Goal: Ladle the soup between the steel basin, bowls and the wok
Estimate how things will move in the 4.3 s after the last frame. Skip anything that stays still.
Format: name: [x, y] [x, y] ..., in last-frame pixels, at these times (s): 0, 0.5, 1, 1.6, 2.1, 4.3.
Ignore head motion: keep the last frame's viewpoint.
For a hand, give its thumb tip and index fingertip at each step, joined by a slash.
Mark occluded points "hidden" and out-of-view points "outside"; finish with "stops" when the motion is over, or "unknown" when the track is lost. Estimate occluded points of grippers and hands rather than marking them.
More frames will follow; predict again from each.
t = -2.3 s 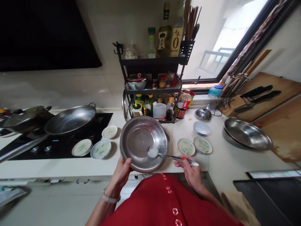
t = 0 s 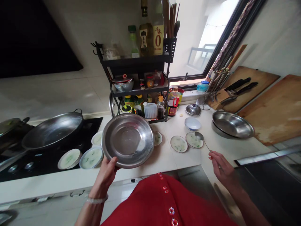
steel basin: [127, 141] [139, 133] [172, 123] [196, 128] [197, 130] [158, 129]
steel ladle: [208, 148] [216, 149] [207, 151] [200, 152] [196, 150] [216, 152]
left hand: [120, 159]/[117, 152] [129, 149]/[128, 142] [158, 135]/[156, 117] [167, 138]/[180, 122] [166, 139]/[180, 123] [148, 147]/[147, 140]
right hand: [211, 159]/[209, 156] [227, 154]/[225, 152] [220, 161]/[215, 156] [206, 167]/[201, 161] [204, 165]/[196, 158] [234, 162]/[230, 158]

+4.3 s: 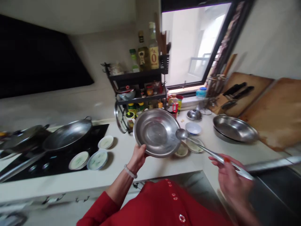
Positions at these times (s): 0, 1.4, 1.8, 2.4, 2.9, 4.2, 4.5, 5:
steel basin: [157, 132] [127, 153] stops
steel ladle: [208, 151] [138, 157] [138, 158] [137, 163] [133, 164] [132, 167] stops
left hand: [147, 148]/[147, 142] [119, 166]/[118, 163] [120, 168]/[118, 163] [118, 169]/[119, 168] [117, 173]/[119, 171] [115, 176]/[120, 176] [108, 178]/[115, 179] [87, 182]/[92, 181]
right hand: [224, 160]/[221, 156] [139, 156]/[143, 155] [138, 157]/[142, 156] [135, 168]/[139, 165] [130, 174]/[131, 170] [141, 179]/[145, 167] [141, 174]/[143, 165] [139, 175]/[141, 170]

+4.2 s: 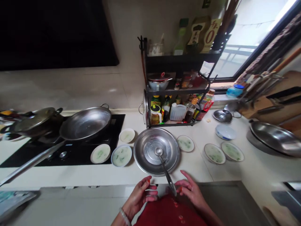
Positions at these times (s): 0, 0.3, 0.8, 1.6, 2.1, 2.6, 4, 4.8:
white bowl with thin dark rim: [101, 154] [101, 154] [101, 154] [103, 152] [92, 156] [79, 156] [66, 123] [64, 117]
blue-and-white bowl: [122, 156] [122, 156] [122, 156] [122, 156] [119, 156] [115, 151] [94, 113] [78, 110]
left hand: [150, 179]/[152, 177] [144, 181]/[147, 180] [117, 182]/[121, 179] [96, 154]/[104, 153] [84, 158]/[93, 156] [70, 159]/[80, 156] [69, 119]/[65, 117] [69, 127]/[68, 114]
right hand: [181, 186]/[179, 170] [179, 179]/[176, 167] [176, 180]/[172, 172] [118, 168]/[122, 162] [117, 160]/[123, 155] [115, 152]/[119, 151] [91, 112]/[98, 108] [83, 117]/[80, 103]

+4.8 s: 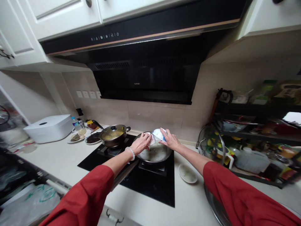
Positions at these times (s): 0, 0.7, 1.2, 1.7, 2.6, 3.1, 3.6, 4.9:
white bowl with thin dark rim: [149, 139] [149, 141] [142, 141] [163, 152] [274, 187] [267, 188] [266, 185] [266, 185]
blue-and-white bowl: [159, 135] [159, 136] [165, 138] [198, 156] [271, 185] outside stops
white bowl with brown rim: [294, 221] [294, 221] [294, 221] [294, 221] [294, 221] [294, 221] [294, 221] outside
left hand: [148, 148]/[153, 136] [147, 150]/[153, 138] [144, 137]/[140, 137] [157, 148]/[158, 148] [263, 176]/[259, 177] [256, 177]/[251, 178] [260, 174]/[258, 176] [195, 183]/[187, 159]
right hand: [160, 142]/[160, 129] [159, 143]/[159, 130] [167, 135]/[172, 135] [210, 154]/[209, 162] unknown

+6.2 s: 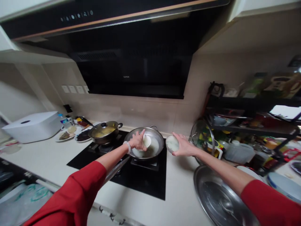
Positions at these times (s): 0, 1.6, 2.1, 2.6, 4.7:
small white bowl: [145, 141] hidden [145, 133] [183, 150] [183, 158]
white bowl with brown rim: [173, 144] hidden [163, 132] [294, 191] [278, 200]

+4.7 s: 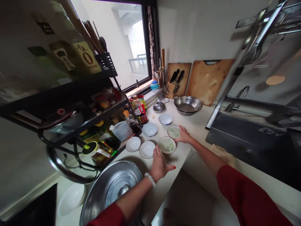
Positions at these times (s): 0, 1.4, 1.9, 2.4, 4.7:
white bowl with brown rim: [167, 145] [159, 147] outside outside hidden
white bowl with brown rim: [174, 132] [181, 134] [133, 182] outside outside
left hand: [175, 167]/[159, 143] [163, 163]/[156, 133] outside/[57, 202] outside unknown
right hand: [175, 141]/[177, 124] [182, 143]/[179, 125] [138, 202]/[126, 164] outside outside

